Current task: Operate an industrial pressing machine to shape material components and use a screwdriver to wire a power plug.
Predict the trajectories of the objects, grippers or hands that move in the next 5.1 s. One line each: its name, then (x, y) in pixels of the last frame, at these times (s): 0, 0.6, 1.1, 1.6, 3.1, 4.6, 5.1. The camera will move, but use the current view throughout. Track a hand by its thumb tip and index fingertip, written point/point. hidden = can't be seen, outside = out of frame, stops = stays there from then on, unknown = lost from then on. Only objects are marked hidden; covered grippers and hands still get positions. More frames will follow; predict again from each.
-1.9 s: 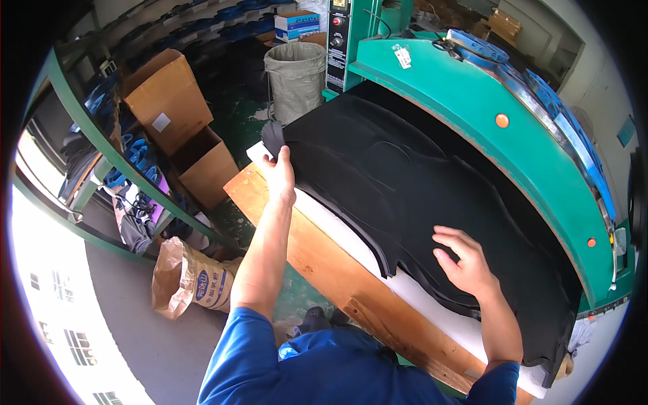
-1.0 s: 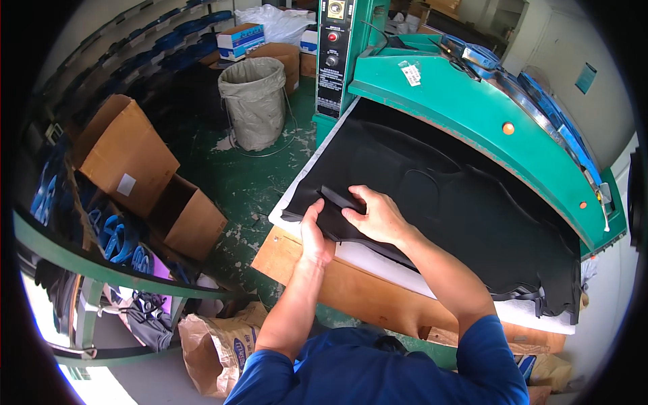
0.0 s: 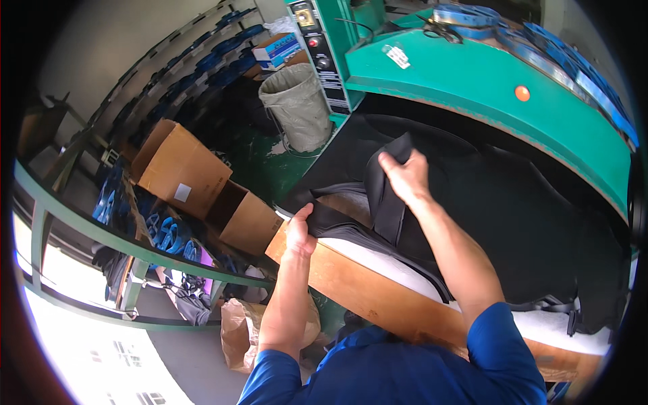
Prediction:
long oval black fabric pieces: (390, 197) (522, 200) (537, 197) (231, 308) hidden hidden hidden
left hand: (310, 203)/(312, 196) (314, 194)/(308, 192) (309, 254)/(295, 245) (270, 350)/(265, 347) (380, 192)/(389, 205) (377, 179)/(403, 183) (361, 192)/(373, 198)
right hand: (382, 156)/(388, 155) (582, 186)/(577, 185) (617, 181)/(605, 149) (186, 313)/(186, 304) (431, 208)/(431, 192) (416, 192)/(412, 167) (416, 200)/(411, 169)

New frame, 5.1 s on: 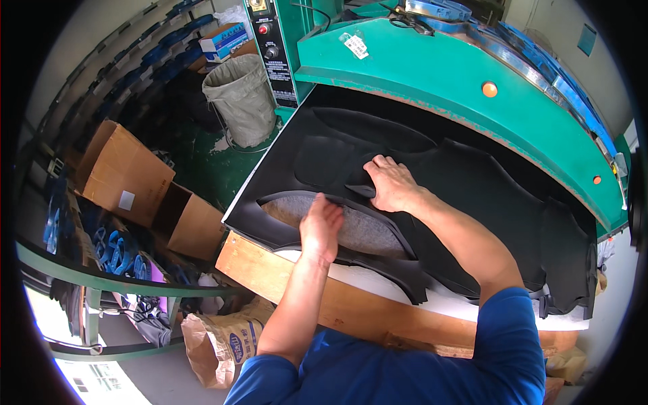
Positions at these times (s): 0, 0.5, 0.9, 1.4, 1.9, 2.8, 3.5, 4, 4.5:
small rounded black fabric pieces: (369, 178) (370, 175) (369, 176) (367, 108) (319, 148) (324, 151) (325, 162) (367, 130) (523, 279)
left hand: (317, 193)/(329, 198) (282, 186)/(298, 195) (278, 183)/(298, 194) (282, 168)/(306, 181) (290, 181)/(316, 189) (292, 176)/(322, 177) (288, 176)/(317, 174) (283, 177)/(311, 175) (289, 146)/(290, 134)
right hand: (376, 199)/(370, 166) (377, 198)/(374, 169) (383, 198)/(375, 172) (382, 122)/(384, 109) (332, 163)/(334, 147) (333, 165)/(329, 145) (329, 181)/(328, 148) (368, 137)/(383, 126) (521, 303)/(528, 267)

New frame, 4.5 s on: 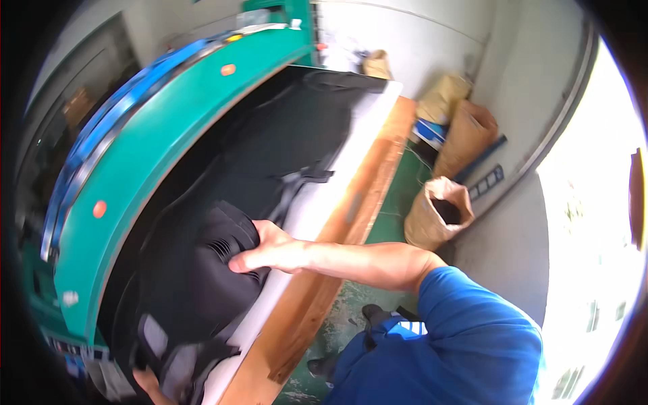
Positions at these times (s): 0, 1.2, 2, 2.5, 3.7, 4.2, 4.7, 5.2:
small rounded black fabric pieces: (223, 258) (434, 207) (434, 207) hidden hidden hidden hidden hidden
large black fabric panel stack: (228, 192) (228, 192) (228, 192) (228, 192) (228, 192) (228, 192) (195, 250) (184, 252)
left hand: (144, 388)/(135, 383) (302, 191)/(293, 187) (424, 177)/(416, 172) (245, 332)/(240, 335) (213, 331)/(218, 309) (210, 323)/(205, 301) (221, 305)/(217, 301) (233, 324)/(231, 318)
right hand: (226, 288)/(207, 255) (429, 226)/(434, 224) (443, 209)/(442, 208) (347, 109)/(342, 107) (228, 285)/(206, 285) (226, 288)/(192, 287) (225, 292)/(205, 291) (180, 274)/(174, 264)

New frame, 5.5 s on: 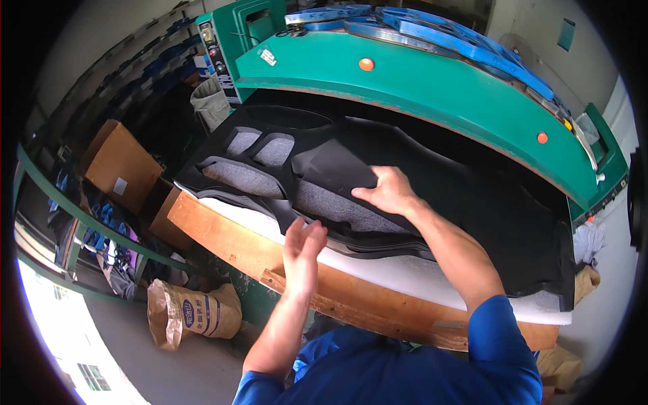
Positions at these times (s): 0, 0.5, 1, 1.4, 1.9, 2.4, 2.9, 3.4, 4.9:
large black fabric panel stack: (385, 167) (380, 181) (382, 192) (350, 276) (352, 279) (357, 279) (356, 279) (356, 270) (178, 143)
left hand: (314, 221)/(306, 217) (318, 159)/(324, 166) (333, 173)/(339, 172) (304, 364)/(309, 371) (357, 193)/(352, 184) (387, 208)/(386, 197) (404, 213)/(410, 198) (406, 200)/(419, 181) (172, 134)/(171, 130)
right hand: (357, 192)/(364, 180) (330, 234)/(341, 212) (368, 219)/(364, 214) (372, 355)/(376, 340) (350, 368)/(353, 345) (312, 364)/(323, 344) (309, 361)/(320, 345) (350, 360)/(365, 350) (177, 123)/(185, 122)

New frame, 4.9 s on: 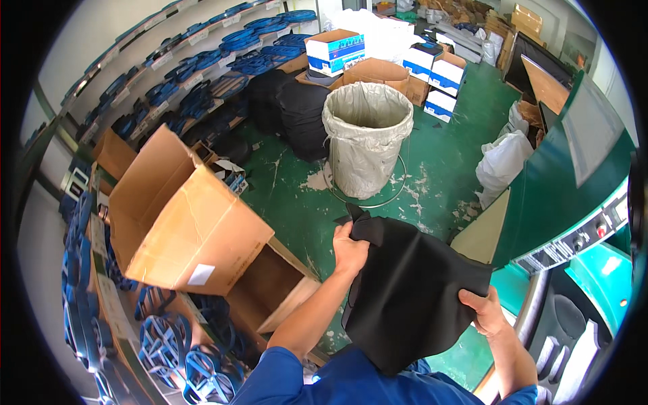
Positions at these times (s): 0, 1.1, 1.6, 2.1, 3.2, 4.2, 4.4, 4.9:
large black fabric panel stack: (410, 289) (293, 92) (288, 66) (303, 99) (314, 102) hidden hidden hidden
left hand: (365, 235)/(359, 222) (274, 97)/(270, 94) (267, 76)/(263, 75) (278, 105)/(275, 110) (307, 102)/(308, 102) (414, 238)/(436, 249) (486, 361)/(490, 361) (512, 375)/(514, 373)
right hand: (462, 291)/(460, 276) (315, 88)/(315, 90) (305, 65)/(307, 67) (329, 117)/(338, 116) (310, 193)/(315, 199) (334, 309)/(336, 308) (362, 357)/(364, 355) outside

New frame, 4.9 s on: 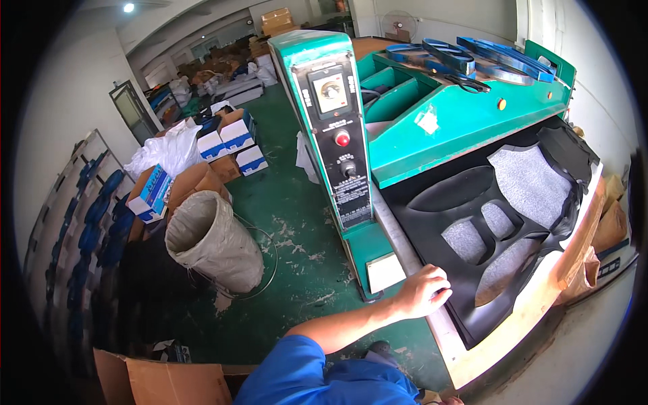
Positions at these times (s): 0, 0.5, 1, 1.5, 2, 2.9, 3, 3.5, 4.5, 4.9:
left hand: (446, 290)/(443, 288) (438, 284)/(435, 285) (430, 274)/(423, 281) (558, 230)/(556, 221) (579, 176)/(575, 169) (567, 198)/(559, 201) (564, 192)/(557, 198) (549, 185)/(545, 195) (571, 181)/(566, 176) (571, 183)/(566, 176)
right hand: (439, 401)/(439, 398) (468, 395)/(468, 395) outside/(474, 404) (534, 359)/(532, 358) (580, 290)/(579, 290) (593, 172)/(591, 167) (592, 171)/(589, 165) (592, 176)/(590, 172) (576, 175)/(570, 163) (570, 179)/(563, 162)

